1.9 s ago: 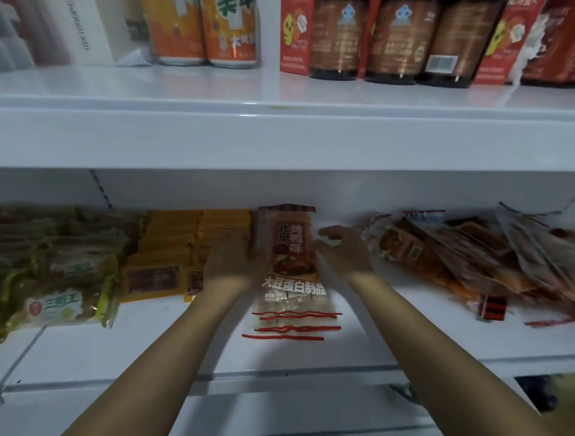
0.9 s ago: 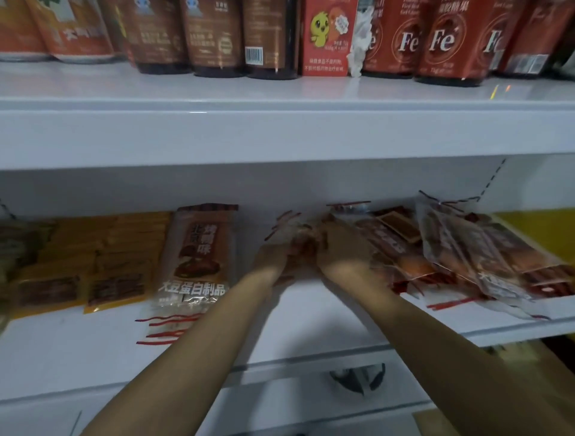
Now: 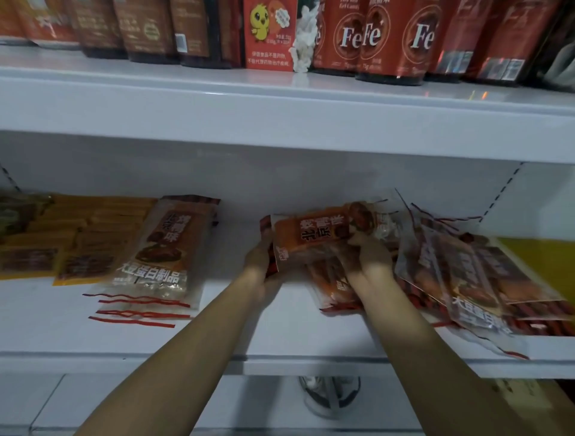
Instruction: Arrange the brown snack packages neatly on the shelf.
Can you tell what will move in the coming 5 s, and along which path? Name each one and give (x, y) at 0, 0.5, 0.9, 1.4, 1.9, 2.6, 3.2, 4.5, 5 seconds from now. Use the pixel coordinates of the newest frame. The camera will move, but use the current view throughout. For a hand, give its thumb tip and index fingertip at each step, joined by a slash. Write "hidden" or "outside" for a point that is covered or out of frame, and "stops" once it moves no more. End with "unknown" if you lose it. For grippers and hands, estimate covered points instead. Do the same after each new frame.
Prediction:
brown roast-duck snack package: (328, 229) (310, 218) (259, 242) (250, 264) (232, 261) (226, 268) stops
brown roast-duck snack package: (373, 264) (373, 264) (373, 264) (373, 264) (373, 264) (373, 264) (342, 256) (262, 241) (235, 235)
left hand: (274, 227)/(289, 237) (276, 220)/(263, 210) (229, 195)/(239, 189) (210, 218)/(217, 216) (195, 250)/(203, 224) (214, 245)/(221, 226) (336, 238)/(337, 251) (249, 196)/(246, 190) (199, 213)/(194, 203)
right hand: (346, 245)/(350, 235) (302, 249)/(304, 233) (328, 222)/(313, 221) (273, 247)/(275, 241) (260, 233)/(259, 238) (288, 239)/(310, 231) (345, 246)/(341, 241) (291, 209)/(286, 211) (275, 228)/(277, 229)

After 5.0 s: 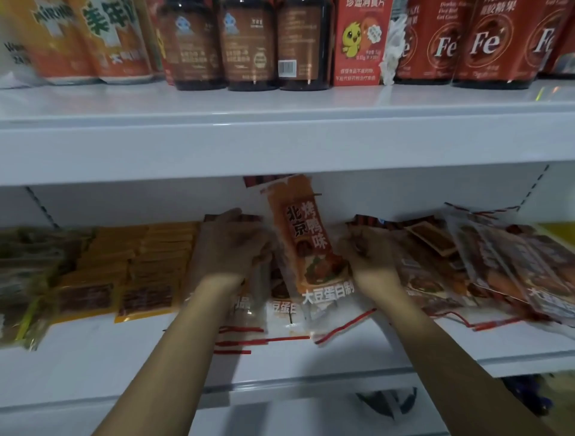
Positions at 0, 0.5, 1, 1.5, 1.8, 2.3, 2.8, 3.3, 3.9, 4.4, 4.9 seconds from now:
brown roast-duck snack package: (310, 252) (296, 269) (309, 279) (309, 279) (309, 279) (309, 279) (309, 279) (309, 279) (309, 279) hidden hidden
brown roast-duck snack package: (411, 267) (411, 267) (411, 267) (398, 253) (399, 259) (370, 228) (328, 249) (292, 283) (311, 240) (309, 267) (301, 275)
left hand: (266, 234)/(259, 224) (280, 265)/(277, 254) (282, 279)/(285, 269) (366, 259)/(374, 270) (396, 256)/(392, 253) (334, 240)/(331, 233) (298, 226)/(300, 232) (315, 236)/(309, 243) (277, 239)/(262, 215) (275, 235)/(270, 233) (277, 228)/(271, 235)
right hand: (339, 240)/(340, 241) (329, 264)/(329, 259) (330, 269)/(333, 263) (416, 262)/(410, 262) (396, 256)/(403, 254) (373, 258)/(369, 240) (351, 233)/(346, 231) (320, 235)/(308, 215) (344, 226)/(338, 226) (326, 254)/(326, 251) (321, 260)/(323, 257)

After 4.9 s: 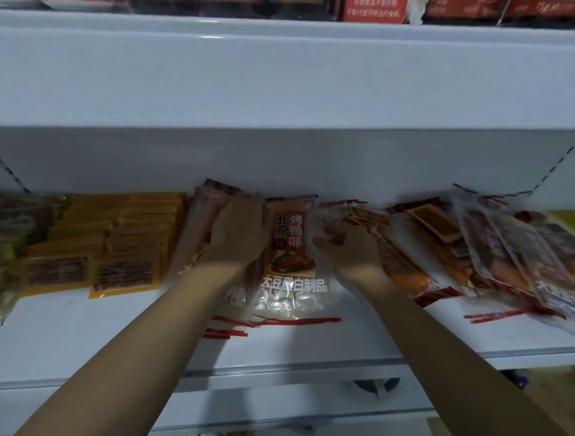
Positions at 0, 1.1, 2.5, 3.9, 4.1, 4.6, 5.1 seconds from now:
bunch of small yellow snack packets: (367, 220) (367, 220) (358, 222) (373, 236) (376, 236) (371, 233) (370, 242)
left hand: (267, 203)/(261, 211) (339, 242)/(340, 255) (340, 240)/(357, 241) (357, 233)/(363, 238) (356, 231)/(362, 240) (349, 227)/(355, 235) (350, 229)/(357, 222)
right hand: (315, 241)/(318, 237) (361, 235)/(376, 253) (374, 222)/(358, 206) (428, 216)/(426, 216) (430, 215)/(427, 211) (396, 245)/(387, 216) (406, 221)/(405, 213)

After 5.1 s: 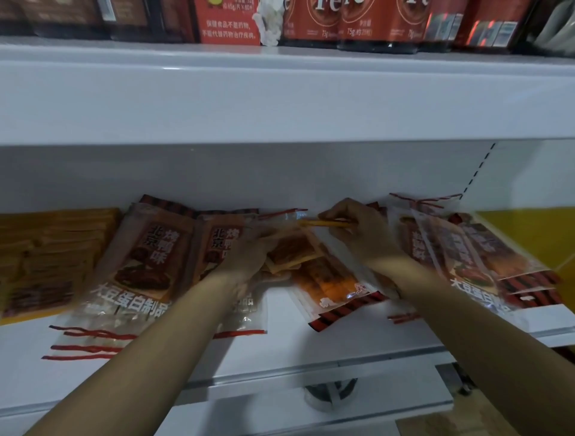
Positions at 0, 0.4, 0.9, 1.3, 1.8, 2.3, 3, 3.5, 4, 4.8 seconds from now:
bunch of small yellow snack packets: (292, 250) (266, 245) (114, 259) outside outside outside outside outside outside outside
left hand: (277, 238)/(285, 230) (257, 252)/(247, 230) (111, 266)/(121, 239) outside outside outside outside (3, 316)/outside (1, 314)/outside outside
right hand: (331, 228)/(327, 220) (296, 233)/(285, 207) (153, 262)/(139, 217) outside (13, 350)/(0, 317) outside/(8, 309) (16, 304)/(35, 272) (25, 311)/(52, 270) (35, 318)/(61, 269) (30, 317)/(57, 288)

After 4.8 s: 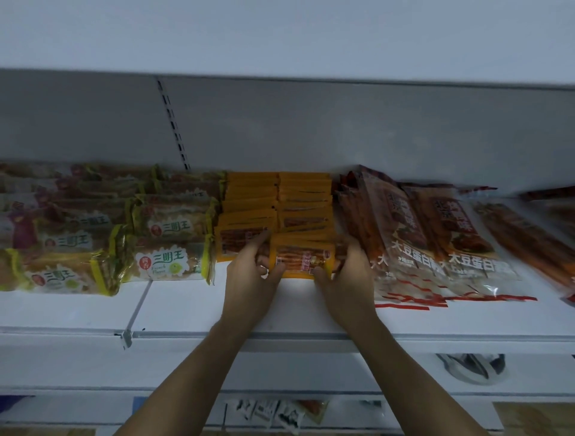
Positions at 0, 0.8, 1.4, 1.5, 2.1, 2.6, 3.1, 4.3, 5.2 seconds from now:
bunch of small yellow snack packets: (302, 256) (253, 247) (247, 257) stops
brown roast-duck snack package: (526, 243) (526, 243) (526, 243) (526, 243) (526, 243) (526, 243) (521, 245) (548, 253) (504, 263)
left hand: (281, 262)/(268, 229) (216, 255)/(221, 231) (258, 284)/(258, 287) (259, 285)/(260, 286) (296, 220)/(288, 201) (458, 216)/(454, 197) (553, 228)/(523, 235) outside (564, 226)/(543, 227)
right hand: (315, 262)/(331, 240) (274, 239)/(274, 220) (298, 284)/(293, 272) (300, 284)/(295, 276) (362, 226)/(355, 212) (514, 236)/(502, 218) (543, 256)/(549, 231) outside/(574, 245) (557, 232)/(539, 216)

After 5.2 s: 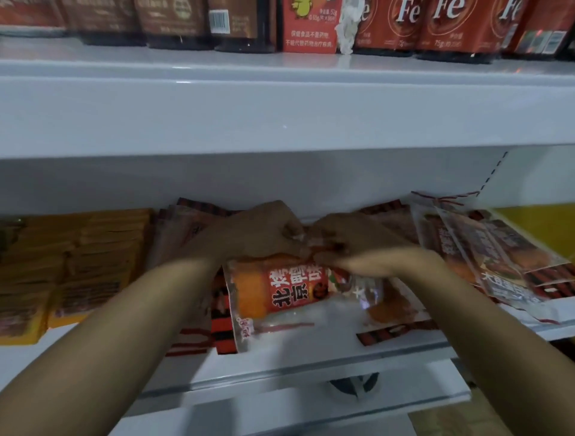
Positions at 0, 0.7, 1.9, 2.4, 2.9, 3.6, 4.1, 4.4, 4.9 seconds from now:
brown roast-duck snack package: (292, 289) (259, 261) stops
small yellow snack packet: (304, 232) (304, 232) (314, 219) (261, 220) (73, 273) (80, 287) (83, 315) stops
brown roast-duck snack package: (391, 304) (391, 304) (391, 304) (391, 304) (391, 304) (391, 304) (359, 302) (371, 287) (388, 281)
left hand: (310, 250)/(301, 252) (239, 228)/(233, 239) (294, 252)/(286, 238) (238, 206)/(234, 202) (31, 275)/(33, 267) (52, 312)/(48, 287) (234, 256)/(236, 240) (332, 283)/(338, 274) (373, 275)/(367, 271)
right hand: (312, 256)/(306, 240) (284, 247)/(290, 250) (319, 218)/(315, 221) (271, 201)/(271, 203) (112, 258)/(122, 250) (100, 279)/(115, 265) (322, 257)/(331, 255) (355, 283)/(377, 251) (377, 249)/(367, 256)

